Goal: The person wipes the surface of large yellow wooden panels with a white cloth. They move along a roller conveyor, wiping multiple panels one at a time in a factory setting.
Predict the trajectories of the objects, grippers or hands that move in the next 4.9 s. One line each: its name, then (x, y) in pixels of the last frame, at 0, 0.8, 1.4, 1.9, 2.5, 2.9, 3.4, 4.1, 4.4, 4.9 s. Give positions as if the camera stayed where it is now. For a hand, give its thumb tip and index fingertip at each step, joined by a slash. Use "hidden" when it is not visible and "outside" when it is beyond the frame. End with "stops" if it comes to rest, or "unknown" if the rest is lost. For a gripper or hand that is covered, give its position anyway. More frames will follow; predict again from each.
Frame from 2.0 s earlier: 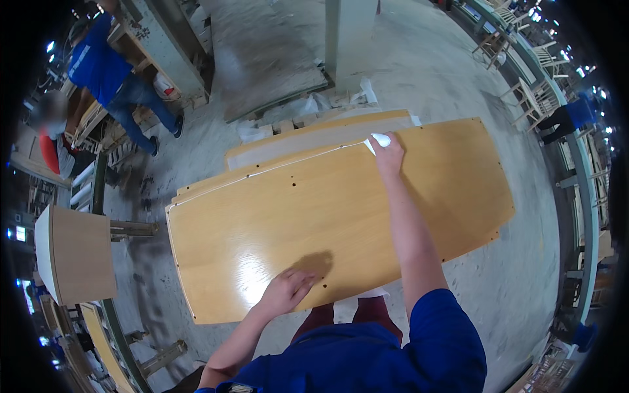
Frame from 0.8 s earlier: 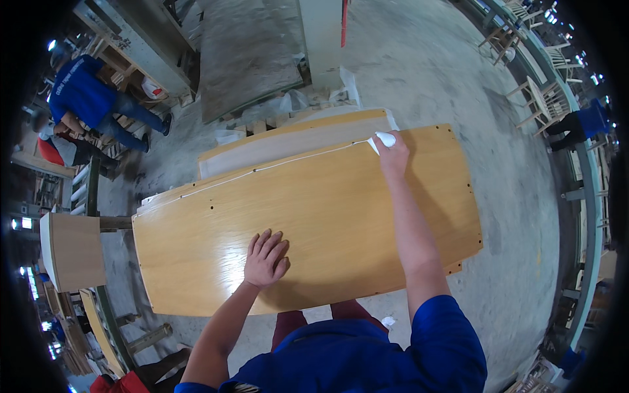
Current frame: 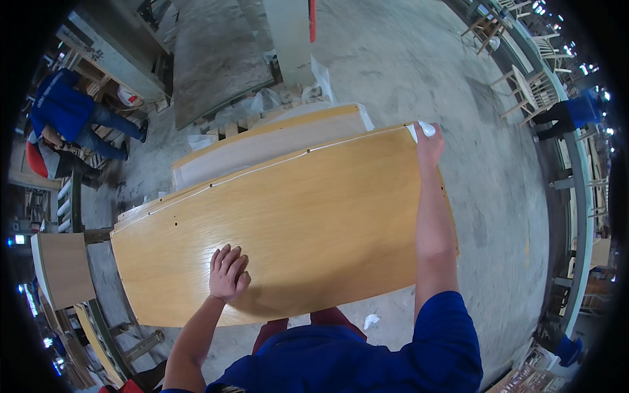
white cloth-like glue bag: (423, 130) (435, 128) (442, 143) (456, 186) (459, 202) (464, 236) (467, 248) (289, 257) (223, 293) (221, 295)
left hand: (244, 274)/(243, 259) (244, 275)/(242, 258) (242, 274)/(241, 257) (240, 271)/(239, 255) (238, 270)/(238, 253) (236, 268)/(238, 252) (238, 269)/(239, 253) (246, 320)/(248, 314) (231, 360)/(229, 354) (221, 360)/(222, 357)
right hand: (415, 121)/(425, 126) (429, 121)/(438, 123) (435, 137)/(444, 137) (450, 181)/(458, 181) (453, 197)/(460, 196) (459, 233)/(466, 231) (461, 244)/(468, 244) (289, 248)/(280, 246) (214, 290)/(218, 284) (212, 295)/(220, 289)

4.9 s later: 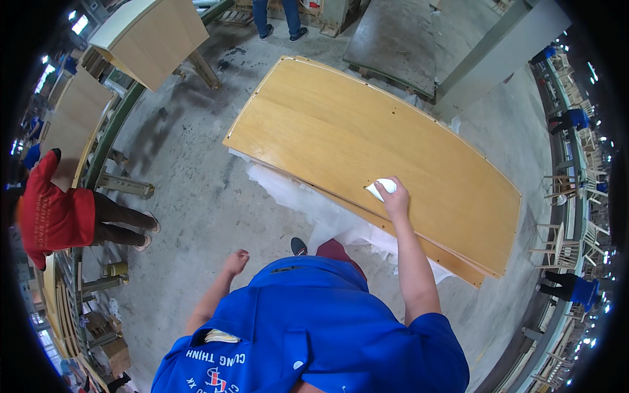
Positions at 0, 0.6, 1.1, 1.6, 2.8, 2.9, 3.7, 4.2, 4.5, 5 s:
white cloth-like glue bag: (382, 188) (390, 166) (402, 128) (405, 116) (139, 221) (119, 269) (85, 309) (74, 302) (64, 294) (51, 290)
left hand: (252, 254)/(250, 253) (253, 248)/(251, 247) (266, 256)/(262, 255) (270, 259)/(267, 258) (225, 345)/(227, 344) (224, 352)/(229, 350) (184, 359)/(190, 358) (123, 361)/(126, 361) (107, 343)/(110, 341) (86, 339)/(87, 336)
right hand: (376, 182)/(382, 183) (383, 159)/(389, 161) (397, 119)/(404, 123) (401, 107)/(410, 109) (137, 213)/(131, 220) (115, 263)/(113, 267) (80, 304)/(81, 308) (68, 296)/(69, 300) (61, 288)/(61, 293) (48, 285)/(48, 290)

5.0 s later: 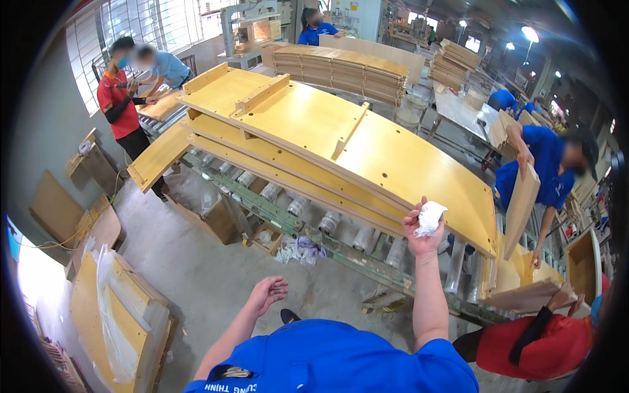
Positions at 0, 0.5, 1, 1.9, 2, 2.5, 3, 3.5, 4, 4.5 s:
white cloth-like glue bag: (429, 218) (417, 142) (405, 127) (385, 94) (374, 86) (320, 84) (338, 38) (364, 93) (464, 210) (459, 249)
yellow wooden panel with battens: (378, 149) (378, 149) (355, 147) (333, 117) (322, 108) (270, 102) (267, 100) (296, 95) (345, 137) (323, 131)
left hand: (275, 278)/(282, 278) (327, 197)/(333, 201) (339, 187)/(346, 196) (319, 146)/(323, 155) (305, 133)/(309, 144) (239, 113)/(247, 130) (234, 125)/(242, 136) (291, 134)/(298, 127) (310, 139)/(313, 130) (307, 127)/(306, 118)
right hand: (443, 209)/(428, 198) (425, 136)/(410, 129) (405, 115)/(399, 122) (385, 86)/(381, 94) (374, 79)/(371, 87) (320, 75)/(318, 81) (344, 33)/(336, 28) (374, 83)/(367, 81) (478, 206)/(468, 197) (470, 247)/(468, 239)

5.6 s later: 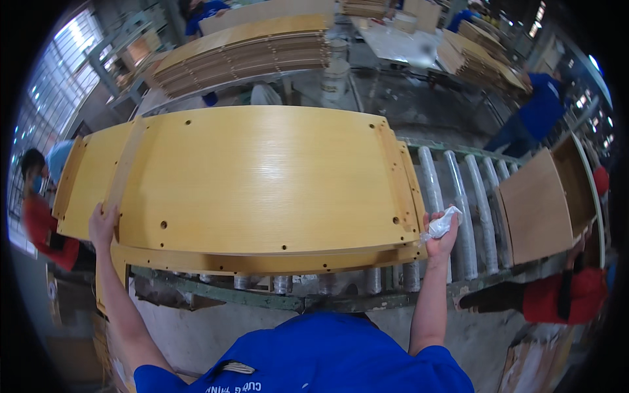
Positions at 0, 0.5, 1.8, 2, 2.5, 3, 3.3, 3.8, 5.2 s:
white cloth-like glue bag: (441, 225) (449, 231) (419, 181) (407, 164) (393, 154) (386, 145) (382, 147) (389, 169) (417, 181)
yellow wooden panel with battens: (231, 182) (235, 177) (270, 169) (267, 168) (258, 170) (259, 169) (259, 169) (261, 171) (256, 175)
left hand: (113, 204)/(103, 206) (118, 193)/(100, 181) (264, 231)/(258, 216) (263, 234)/(258, 222) (262, 234)/(259, 225) (262, 232)/(260, 223) (261, 234)/(259, 224) (260, 231)/(259, 223) (265, 229)/(265, 223)
right hand: (456, 213)/(449, 205) (461, 224)/(452, 214) (431, 169)/(418, 167) (413, 153)/(404, 154) (393, 145)/(390, 146) (381, 144)/(388, 145) (377, 146)/(386, 147) (383, 167)/(391, 169) (416, 181)/(409, 169)

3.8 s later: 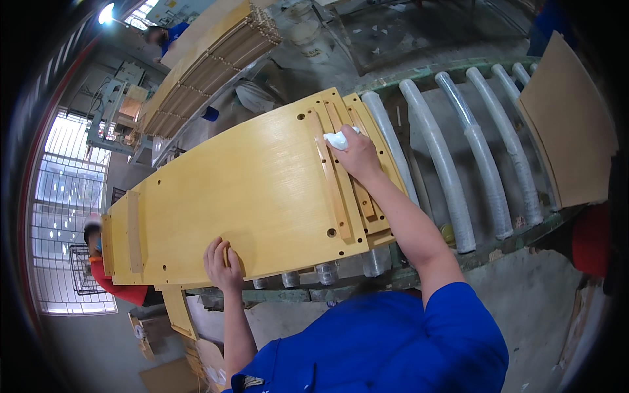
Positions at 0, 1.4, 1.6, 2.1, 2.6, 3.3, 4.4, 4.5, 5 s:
white cloth-like glue bag: (338, 140) (378, 141) (349, 109) (329, 90) (331, 95) (352, 143) (378, 219) (379, 223) (386, 224)
yellow wooden panel with battens: (211, 201) (206, 208) (206, 209) (207, 209) (207, 212) (203, 217) (201, 224) (202, 224) (185, 235)
right hand: (328, 142)/(342, 138) (373, 142)/(366, 128) (342, 100)/(345, 100) (317, 92)/(334, 86) (318, 98)/(336, 92) (339, 149)/(357, 142) (361, 227)/(382, 218) (363, 232)/(382, 223) (386, 218)/(385, 203)

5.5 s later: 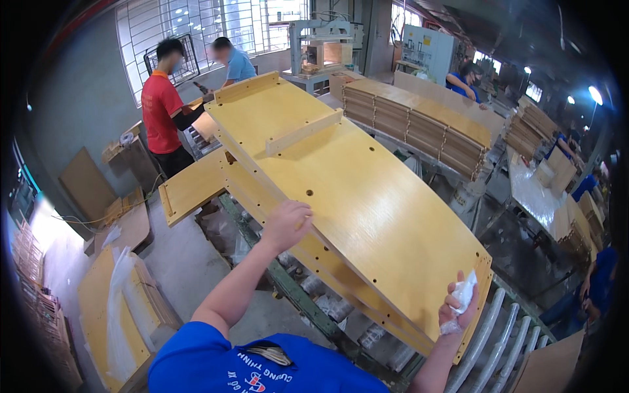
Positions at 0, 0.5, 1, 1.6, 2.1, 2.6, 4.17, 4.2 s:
white cloth-like glue bag: (462, 297) (373, 156) (355, 124) (323, 138) (293, 155) (357, 137) (309, 156) (307, 157)
yellow wooden panel with battens: (352, 187) (328, 165) (316, 154) (307, 155) (312, 155) (315, 153) (305, 154) (305, 156)
left hand: (310, 218)/(309, 213) (255, 140)/(255, 138) (258, 147)/(261, 147) stops
right hand: (478, 285)/(462, 273) (376, 142)/(372, 147) (352, 116)/(361, 123) (319, 134)/(330, 141) (290, 151)/(300, 156) (355, 128)/(358, 131) (306, 145)/(314, 154) (302, 147)/(310, 156)

